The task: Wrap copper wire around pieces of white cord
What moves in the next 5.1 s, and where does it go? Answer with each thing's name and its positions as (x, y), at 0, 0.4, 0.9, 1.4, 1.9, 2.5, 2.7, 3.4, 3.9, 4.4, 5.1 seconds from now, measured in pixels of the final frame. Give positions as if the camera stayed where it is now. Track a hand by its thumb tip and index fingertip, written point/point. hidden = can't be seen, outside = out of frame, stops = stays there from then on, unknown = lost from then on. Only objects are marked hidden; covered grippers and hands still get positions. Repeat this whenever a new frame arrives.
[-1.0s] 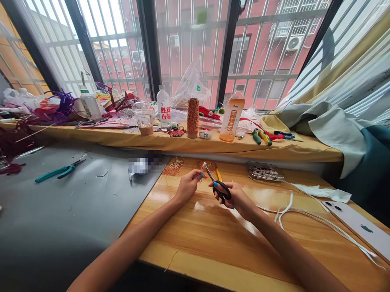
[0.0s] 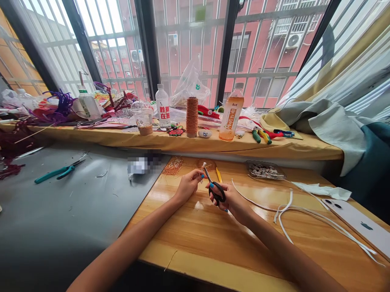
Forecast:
black-handled scissors: (214, 187) (215, 188) (221, 184) (216, 190) (218, 190) (259, 182) stops
yellow craft knife: (218, 174) (218, 174) (218, 174) (218, 174) (218, 174) (218, 174) (218, 174) (218, 174) (223, 179) (222, 181) (212, 184)
short white cord piece with copper wire: (204, 168) (205, 170) (203, 170) (206, 171) (205, 171) (206, 170) (208, 175) (207, 177) (204, 171) (187, 165) (191, 165)
left hand: (204, 176)/(205, 177) (207, 178)/(207, 179) (206, 177)/(205, 178) (206, 179)/(207, 181) (206, 178)/(206, 181) (206, 178)/(205, 179) (213, 183)/(211, 184) (200, 183)/(199, 184) (199, 177)/(199, 179) (195, 165)/(192, 170) (198, 168)/(196, 174)
right hand: (210, 185)/(207, 190) (210, 185)/(207, 190) (214, 181)/(214, 187) (212, 183)/(208, 192) (211, 185)/(211, 194) (224, 183)/(223, 176) (206, 192)/(205, 192) (233, 186)/(226, 185) (225, 181)/(225, 172) (225, 185)/(226, 184) (226, 188)/(213, 181)

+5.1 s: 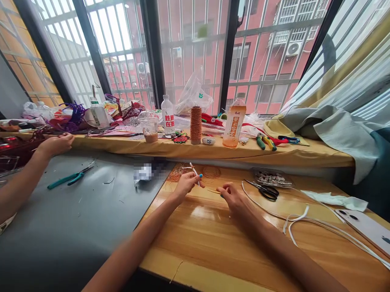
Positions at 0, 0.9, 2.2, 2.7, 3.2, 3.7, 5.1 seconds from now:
yellow craft knife: (216, 192) (210, 195) (215, 200) (220, 199) (217, 196) (216, 196) (211, 200)
short white cord piece with copper wire: (195, 172) (199, 178) (202, 175) (201, 179) (207, 179) (207, 186) (205, 189)
left hand: (203, 175)/(201, 181) (209, 184)/(207, 192) (214, 191)/(212, 195) (214, 193)/(214, 194) (213, 190)/(213, 189) (205, 179)/(203, 182) (206, 181)/(207, 183)
right hand: (231, 196)/(217, 189) (222, 199)/(211, 191) (217, 202)/(219, 209) (223, 202)/(226, 207) (224, 200)/(219, 199) (225, 198)/(220, 200) (218, 204)/(215, 205)

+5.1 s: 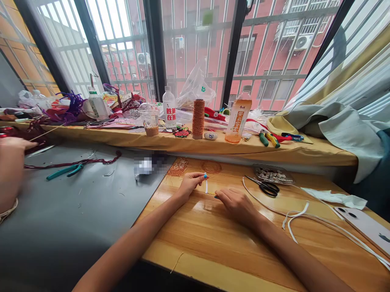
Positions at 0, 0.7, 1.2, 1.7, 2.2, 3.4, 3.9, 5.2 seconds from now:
short white cord piece with copper wire: (207, 184) (207, 185) (208, 184) (209, 184) (208, 184) (207, 187) (206, 187) (208, 196)
left hand: (208, 176)/(209, 178) (209, 177)/(209, 179) (212, 180)/(211, 184) (213, 181)/(211, 186) (212, 181)/(212, 185) (211, 182)/(210, 187) (211, 182)/(211, 185) (211, 189)/(214, 189)
right hand: (219, 199)/(216, 200) (217, 194)/(214, 194) (219, 194)/(214, 190) (219, 195)/(215, 190) (219, 192)/(215, 187) (220, 194)/(212, 189) (216, 191)/(210, 193) (215, 194)/(214, 198)

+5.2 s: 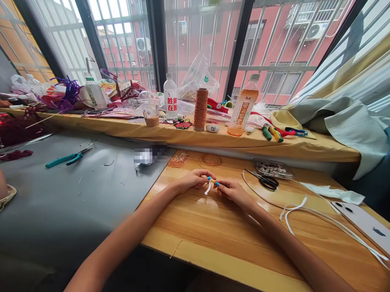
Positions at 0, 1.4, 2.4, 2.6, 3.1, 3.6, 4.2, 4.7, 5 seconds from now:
yellow craft knife: (214, 182) (241, 182) (234, 182) (231, 183) (215, 187) (219, 190) (227, 188) (233, 187) (231, 190)
short white cord piece with copper wire: (208, 187) (210, 200) (206, 171) (207, 172) (208, 175) (219, 177) (214, 173) (211, 178) (207, 180)
left hand: (211, 181)/(215, 181) (214, 180)/(213, 183) (207, 173)/(207, 178) (209, 174)/(208, 180) (211, 176)/(209, 183) (217, 185)/(218, 184) (214, 182)/(215, 177) (213, 174)/(214, 169) (209, 172)/(210, 176)
right hand: (216, 185)/(214, 190) (232, 173)/(232, 172) (226, 183)/(218, 178) (224, 185)/(215, 179) (220, 189)/(217, 191) (222, 193)/(227, 196) (218, 186)/(216, 186) (221, 190)/(218, 190) (217, 193)/(214, 192)

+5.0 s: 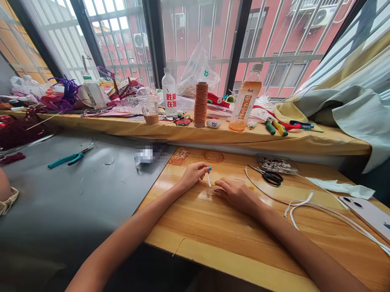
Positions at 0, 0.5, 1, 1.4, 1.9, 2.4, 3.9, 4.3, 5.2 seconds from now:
yellow craft knife: (233, 187) (231, 187) (215, 184) (216, 181) (216, 181) (214, 180) (215, 178) (215, 178) (226, 175)
short white cord piece with copper wire: (209, 178) (207, 178) (209, 177) (209, 177) (210, 177) (210, 177) (210, 177) (210, 177) (206, 168)
right hand: (219, 190)/(216, 189) (217, 190)/(213, 187) (220, 186)/(215, 185) (221, 186)/(214, 183) (219, 184)/(216, 180) (219, 184)/(215, 180) (224, 182)/(215, 177) (222, 183)/(214, 178) (231, 177)/(225, 169)

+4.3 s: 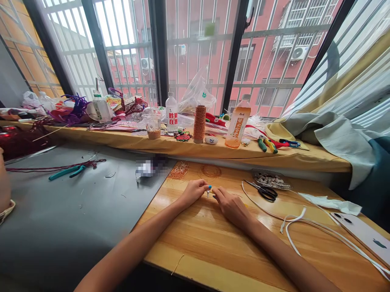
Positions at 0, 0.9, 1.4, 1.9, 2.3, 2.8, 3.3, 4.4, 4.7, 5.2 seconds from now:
yellow craft knife: (213, 192) (223, 189) (248, 188) (234, 185) (238, 177) (240, 196) (238, 198) (248, 196) (241, 197) (240, 199)
short white cord piece with copper wire: (208, 191) (204, 182) (210, 204) (210, 204) (210, 196) (213, 199) (215, 199) (215, 197) (218, 200) (215, 190)
left hand: (210, 186)/(209, 191) (208, 181)/(205, 184) (208, 180)/(208, 190) (210, 191)/(213, 192) (209, 195)/(216, 188) (212, 198)/(214, 196) (211, 198)/(216, 199) (211, 192)/(214, 190) (215, 199)/(215, 196) (213, 194)/(213, 191)
right hand: (219, 197)/(212, 192) (227, 192)/(222, 183) (250, 181)/(239, 169) (237, 186)/(235, 177) (235, 182)/(232, 179) (222, 190)/(221, 196) (222, 192)/(218, 190) (227, 186)/(227, 191) (223, 189)/(225, 193) (223, 190)/(224, 193)

